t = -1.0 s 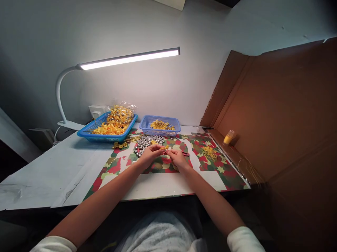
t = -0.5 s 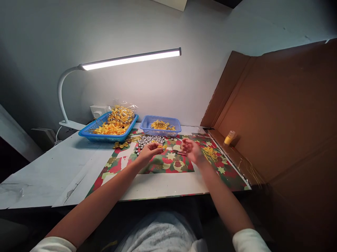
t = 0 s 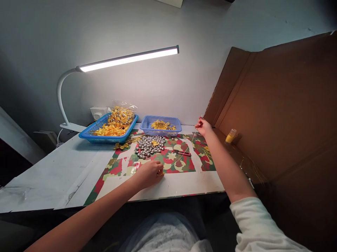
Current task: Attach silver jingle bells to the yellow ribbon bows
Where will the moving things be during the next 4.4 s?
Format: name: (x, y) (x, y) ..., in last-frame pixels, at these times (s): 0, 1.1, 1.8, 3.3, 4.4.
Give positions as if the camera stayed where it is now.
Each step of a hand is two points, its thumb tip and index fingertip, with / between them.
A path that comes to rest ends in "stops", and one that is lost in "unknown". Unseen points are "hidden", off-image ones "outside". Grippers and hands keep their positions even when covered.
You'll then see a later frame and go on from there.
yellow ribbon bow: (160, 172) (164, 181) (167, 178) stops
needle with yellow thread: (182, 154) (178, 153) (178, 154) (172, 163) (174, 160)
left hand: (160, 175)/(160, 175) (162, 182)/(165, 182) (137, 138)/(139, 141) (141, 133)/(142, 137) (165, 159)/(163, 162)

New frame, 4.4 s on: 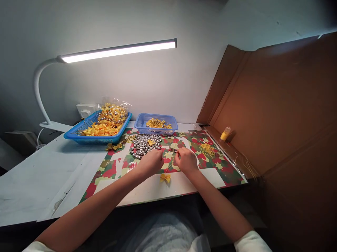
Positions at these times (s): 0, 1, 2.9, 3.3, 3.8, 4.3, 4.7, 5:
yellow ribbon bow: (165, 178) (165, 178) (165, 178) (165, 178) (165, 178) (167, 177) (168, 178) (170, 173)
needle with yellow thread: (171, 160) (169, 159) (169, 157) (169, 161) (171, 165) (172, 172) (173, 177) (174, 175)
left hand: (162, 159)/(161, 162) (168, 150)/(165, 150) (170, 156)/(165, 156) (171, 161)/(168, 161) (172, 162)/(171, 164) (164, 176)/(161, 175) (169, 177)/(163, 179) (172, 172)/(167, 176)
right hand: (179, 153)/(177, 156) (172, 153)/(174, 152) (172, 157)/(171, 160) (173, 160)/(173, 164) (175, 161)/(173, 165) (173, 172)/(172, 177) (173, 177)/(171, 180) (174, 173)/(172, 177)

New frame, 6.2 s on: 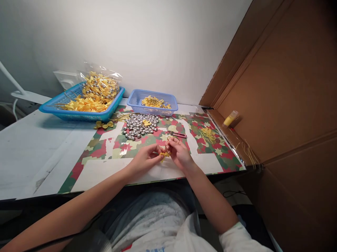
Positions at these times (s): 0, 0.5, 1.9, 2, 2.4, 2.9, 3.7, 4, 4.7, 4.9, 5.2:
yellow ribbon bow: (164, 154) (166, 152) (164, 150) (164, 150) (163, 152) (164, 152) (167, 160) (168, 160) (167, 138) (168, 133) (169, 133)
needle with yellow thread: (168, 148) hidden (169, 152) (169, 152) (168, 146) (170, 143) (175, 147) (175, 147) (175, 137) (183, 133) (188, 129)
left hand: (165, 155)/(160, 158) (170, 153)/(162, 154) (167, 153)/(165, 151) (168, 154)/(164, 151) (168, 153)/(164, 153) (168, 153)/(162, 156) (168, 161)/(163, 162) (168, 161)/(164, 164) (169, 140)/(166, 141) (167, 135)/(165, 135) (167, 135)/(166, 136)
right hand: (168, 140)/(171, 144) (165, 140)/(169, 145) (169, 151)/(168, 155) (170, 151)/(168, 155) (168, 152)/(166, 156) (170, 153)/(166, 152) (175, 159)/(174, 167) (175, 161)/(168, 168) (180, 139)/(178, 142) (205, 129)/(201, 132) (214, 120)/(210, 122)

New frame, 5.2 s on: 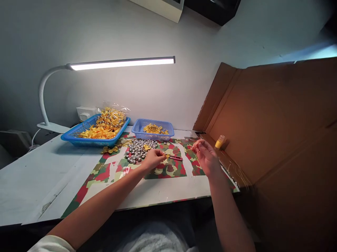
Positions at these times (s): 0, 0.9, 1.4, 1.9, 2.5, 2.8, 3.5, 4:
yellow ribbon bow: (167, 156) (162, 151) (145, 137) (151, 149) (150, 138) (147, 135) (160, 172) (162, 151)
needle with yellow thread: (182, 152) (190, 146) (179, 151) (188, 153) (183, 168) (178, 158) (171, 153) (173, 146)
left hand: (165, 158)/(164, 158) (160, 152)/(160, 154) (144, 138)/(144, 138) (155, 151)/(154, 152) (148, 139)/(146, 140) (145, 137)/(143, 137) (156, 170)/(154, 168) (159, 152)/(157, 152)
right hand: (199, 143)/(197, 145) (231, 138)/(226, 139) (220, 165)/(220, 169) (250, 160)/(244, 174) (225, 182)/(224, 183) (208, 171)/(205, 166) (184, 144)/(184, 144) (183, 141)/(184, 143)

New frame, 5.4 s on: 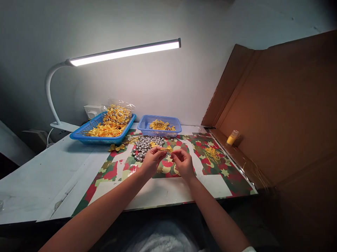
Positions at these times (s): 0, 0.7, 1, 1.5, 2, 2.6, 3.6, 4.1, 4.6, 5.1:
left hand: (167, 151)/(163, 152) (167, 153)/(166, 152) (167, 152)/(165, 151) (167, 151)/(164, 152) (170, 155)/(169, 155) (173, 158)/(170, 158) (168, 153)/(164, 153) stops
right hand: (172, 153)/(172, 154) (171, 153)/(172, 155) (172, 154)/(173, 155) (181, 151)/(179, 159) (173, 155)/(181, 158) (175, 156)/(180, 160) (176, 156)/(174, 161) stops

